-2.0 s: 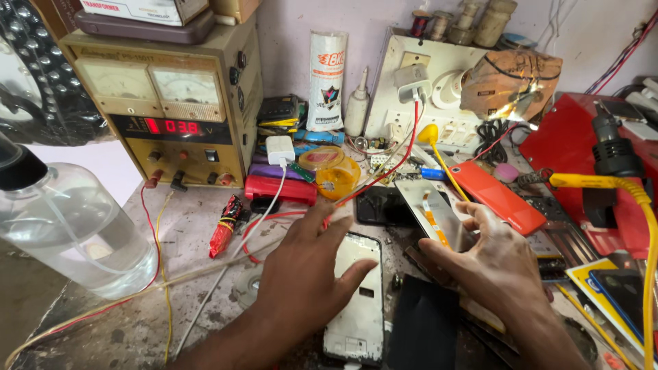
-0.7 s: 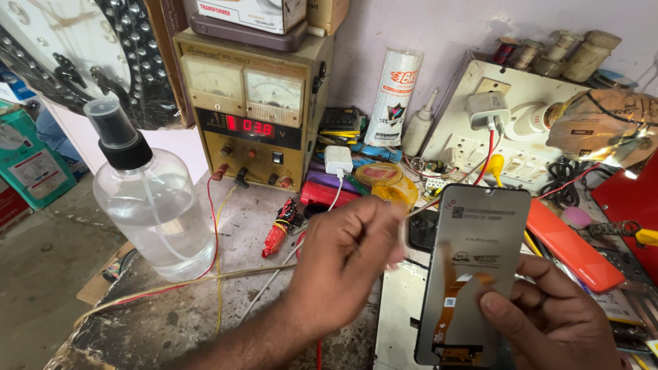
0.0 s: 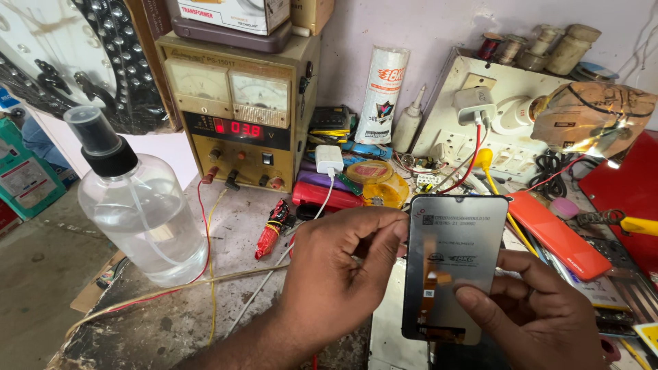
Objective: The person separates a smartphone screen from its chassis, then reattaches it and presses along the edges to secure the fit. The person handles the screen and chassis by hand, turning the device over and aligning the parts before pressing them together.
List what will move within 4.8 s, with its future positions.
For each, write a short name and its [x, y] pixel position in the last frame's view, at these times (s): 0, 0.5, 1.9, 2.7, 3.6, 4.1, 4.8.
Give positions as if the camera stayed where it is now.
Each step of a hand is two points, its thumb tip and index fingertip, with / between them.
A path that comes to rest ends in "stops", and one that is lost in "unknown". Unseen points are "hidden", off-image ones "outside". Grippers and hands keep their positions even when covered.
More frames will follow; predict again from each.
smartphone screen panel with orange flex cable: [452, 267] [459, 262] [610, 220] [617, 221] [619, 167] [630, 178] [596, 184]
left hand: [400, 227]/[404, 229] [400, 218]/[395, 217] [447, 222]/[438, 230] [543, 279]/[554, 258] [612, 236]/[598, 192] [600, 243]/[600, 198] [595, 249]/[586, 206]
right hand: [470, 298]/[475, 258] [478, 291]/[484, 259] [613, 250]/[631, 230] [625, 255]/[636, 230] [645, 281]/outside [628, 279]/outside outside

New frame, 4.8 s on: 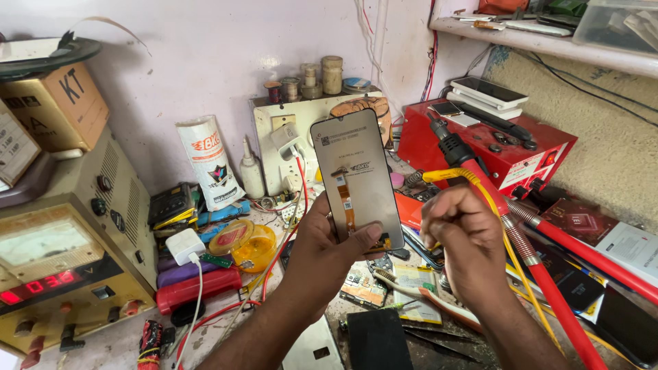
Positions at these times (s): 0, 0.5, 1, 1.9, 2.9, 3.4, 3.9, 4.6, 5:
smartphone screen panel with orange flex cable: [357, 183] [357, 176] [367, 180] [379, 235] [373, 250] [371, 253] [372, 252] [357, 240] [369, 250]
left hand: [376, 228]/[364, 197] [375, 227]/[365, 192] [377, 230]/[366, 200] [388, 238]/[371, 205] [391, 246]/[384, 216] [389, 244]/[380, 216] [392, 245]/[386, 215] [375, 223]/[360, 199] [389, 241]/[378, 214]
right hand: [436, 222]/[439, 215] [416, 238]/[430, 206] [408, 237]/[429, 206] [415, 226]/[436, 194] [416, 237]/[434, 202] [447, 222]/[468, 208] [421, 226]/[444, 190] [432, 226]/[427, 224] [418, 227]/[441, 191]

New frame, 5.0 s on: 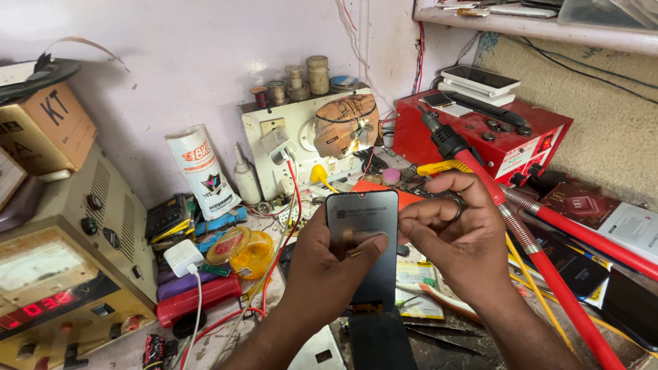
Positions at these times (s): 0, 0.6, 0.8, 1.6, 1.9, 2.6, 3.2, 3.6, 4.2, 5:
smartphone screen panel with orange flex cable: [362, 252] [371, 260] [374, 261] [378, 260] [370, 261] [330, 234] [368, 257] [374, 255] [385, 263] [392, 273]
left hand: [380, 241]/[368, 215] [389, 253]/[379, 224] [391, 252]/[382, 221] [396, 255]/[382, 221] [389, 245]/[377, 213] [343, 212]/[327, 189] [388, 248]/[374, 211] [391, 245]/[371, 222] [399, 267]/[387, 226] [402, 291]/[388, 218]
right hand: [410, 225]/[429, 187] [444, 206]/[454, 207] [426, 224]/[450, 187] [434, 222]/[464, 206] [463, 225]/[471, 218] [438, 300]/[445, 314] [420, 229]/[442, 189] [415, 227]/[445, 210] [453, 223]/[458, 184] [465, 239]/[497, 202]

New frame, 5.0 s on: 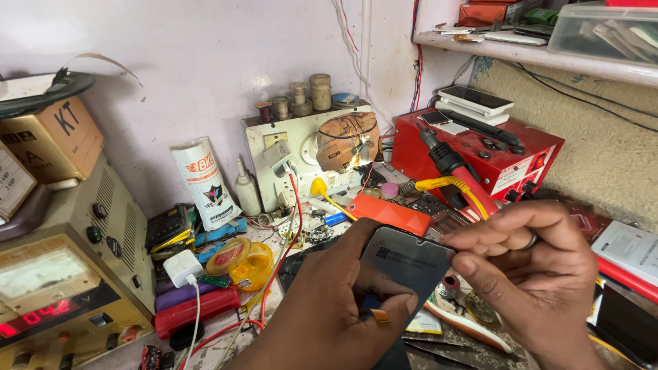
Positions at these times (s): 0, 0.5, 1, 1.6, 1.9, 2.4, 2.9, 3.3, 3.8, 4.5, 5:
smartphone screen panel with orange flex cable: [393, 290] [405, 297] [413, 307] [412, 308] [418, 312] [412, 311] [399, 287] [393, 279] [391, 281] [398, 287] [427, 305]
left hand: [403, 309]/[390, 235] [404, 318]/[394, 260] [414, 331]/[400, 246] [423, 331]/[396, 245] [429, 335]/[407, 248] [416, 329]/[401, 245] [398, 307]/[391, 238] [396, 296]/[383, 247] [401, 295]/[380, 241] [416, 301]/[399, 262] [447, 347]/[440, 257]
right hand: [465, 257]/[496, 222] [483, 274]/[517, 233] [492, 279]/[543, 240] [529, 263]/[575, 211] [560, 240]/[582, 246] [557, 251]/[565, 242] [483, 254]/[468, 222] [465, 270]/[475, 226] [489, 231]/[498, 207] [478, 275]/[463, 228] [475, 264]/[468, 232]

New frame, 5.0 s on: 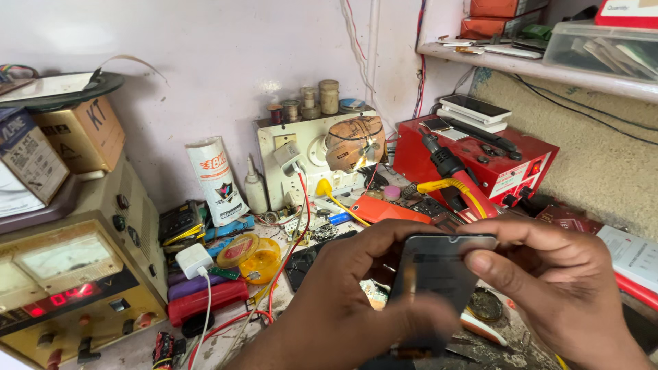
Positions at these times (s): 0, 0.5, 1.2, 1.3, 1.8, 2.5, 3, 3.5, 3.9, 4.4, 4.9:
smartphone screen panel with orange flex cable: [432, 293] [435, 296] [447, 296] [446, 299] [458, 299] [449, 290] [428, 291] [415, 297] [418, 302] [472, 301] [467, 305]
left hand: [450, 320]/[445, 246] [412, 260]/[432, 235] [399, 271]/[390, 261] [400, 269]/[391, 256] [376, 234]/[366, 232] [404, 236]/[407, 226] [390, 243]/[392, 241] [388, 247]/[377, 237] [389, 252]/[382, 239] [411, 264]/[390, 287] [422, 261]/[423, 253]
right hand: [476, 259]/[471, 230] [482, 266]/[472, 235] [469, 273]/[460, 240] [468, 267]/[466, 238] [503, 253]/[492, 225] [499, 242]/[487, 219] [469, 258]/[465, 233] [451, 264]/[450, 238] [456, 253]/[455, 234] [515, 236]/[506, 218] [502, 251]/[506, 233]

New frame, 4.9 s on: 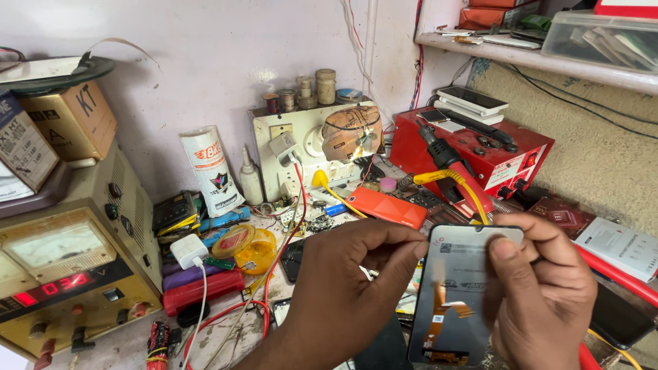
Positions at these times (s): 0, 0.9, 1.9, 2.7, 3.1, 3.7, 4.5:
smartphone screen panel with orange flex cable: [463, 293] [455, 303] [454, 300] [435, 302] [457, 299] [481, 280] [462, 296]
left hand: [420, 249]/[420, 242] [369, 244]/[367, 236] [415, 248]/[416, 238] [384, 237]/[375, 228] [415, 256]/[413, 253] [420, 271]/[411, 261] [417, 271]/[418, 262]
right hand: [499, 240]/[503, 222] [454, 268]/[478, 221] [453, 265]/[476, 216] [430, 272]/[457, 228] [464, 256]/[480, 212] [498, 235]/[525, 199] [461, 262]/[487, 216]

